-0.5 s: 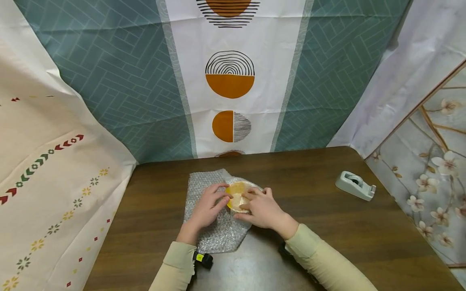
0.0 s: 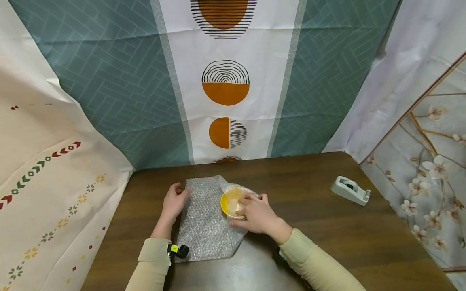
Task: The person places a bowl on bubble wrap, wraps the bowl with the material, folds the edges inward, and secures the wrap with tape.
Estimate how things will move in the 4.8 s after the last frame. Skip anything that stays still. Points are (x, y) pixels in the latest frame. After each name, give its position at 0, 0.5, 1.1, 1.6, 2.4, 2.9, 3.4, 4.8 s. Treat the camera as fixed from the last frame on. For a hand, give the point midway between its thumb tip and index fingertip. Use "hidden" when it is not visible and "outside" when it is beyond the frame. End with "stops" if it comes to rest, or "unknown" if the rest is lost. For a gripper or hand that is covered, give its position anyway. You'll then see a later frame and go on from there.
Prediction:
bubble wrap sheet: (213, 217) (212, 217) (212, 216) (213, 215) (216, 216) (218, 219) (219, 220) (227, 219)
left hand: (182, 186) (189, 186) (192, 180) (198, 173) (208, 177) (221, 190) (225, 198) (237, 214)
right hand: (230, 220) (230, 219) (231, 221) (230, 222) (230, 222) (231, 220) (237, 215) (253, 199)

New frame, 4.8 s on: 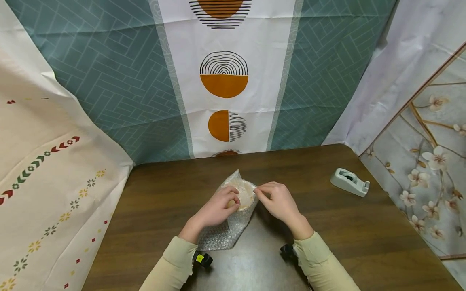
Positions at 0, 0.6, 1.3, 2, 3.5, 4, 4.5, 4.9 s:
left hand: (237, 207) (238, 209) (239, 210) (228, 205) (189, 233) (182, 241) (184, 229) (189, 220)
right hand: (252, 192) (249, 194) (240, 207) (238, 211) (236, 213) stops

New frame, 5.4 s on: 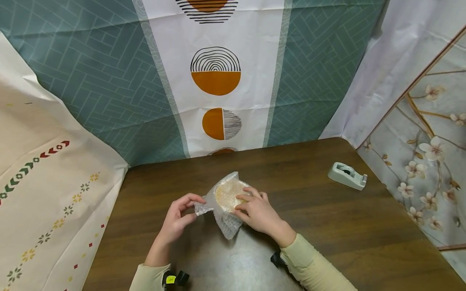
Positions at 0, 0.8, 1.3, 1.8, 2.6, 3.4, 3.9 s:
bubble wrap sheet: (227, 205) (233, 200) (233, 199) (234, 198) (236, 198) stops
left hand: (196, 209) (221, 194) (225, 194) (226, 192) (236, 203) (243, 206) (243, 206)
right hand: (232, 214) (234, 211) (236, 210) (240, 202) (246, 196) (253, 192) unknown

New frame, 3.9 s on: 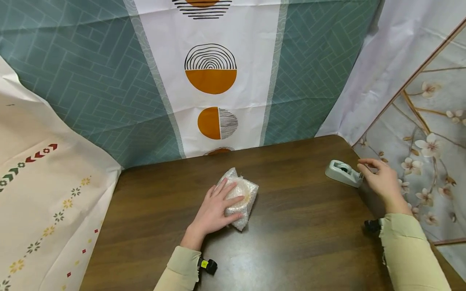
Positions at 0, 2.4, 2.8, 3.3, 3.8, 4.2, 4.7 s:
white tape dispenser: (344, 174) hidden (329, 165) stops

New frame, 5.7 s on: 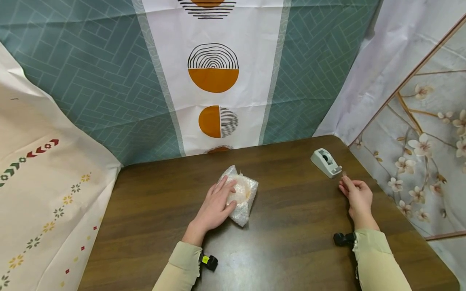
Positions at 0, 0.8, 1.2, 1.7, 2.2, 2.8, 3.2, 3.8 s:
piece of clear tape: (343, 173) (250, 189) (240, 189) (240, 191) (242, 189) (244, 189) (245, 186) hidden
right hand: (344, 179) (254, 191) (243, 190) (244, 191) (244, 190) (247, 185) (246, 183) (252, 185)

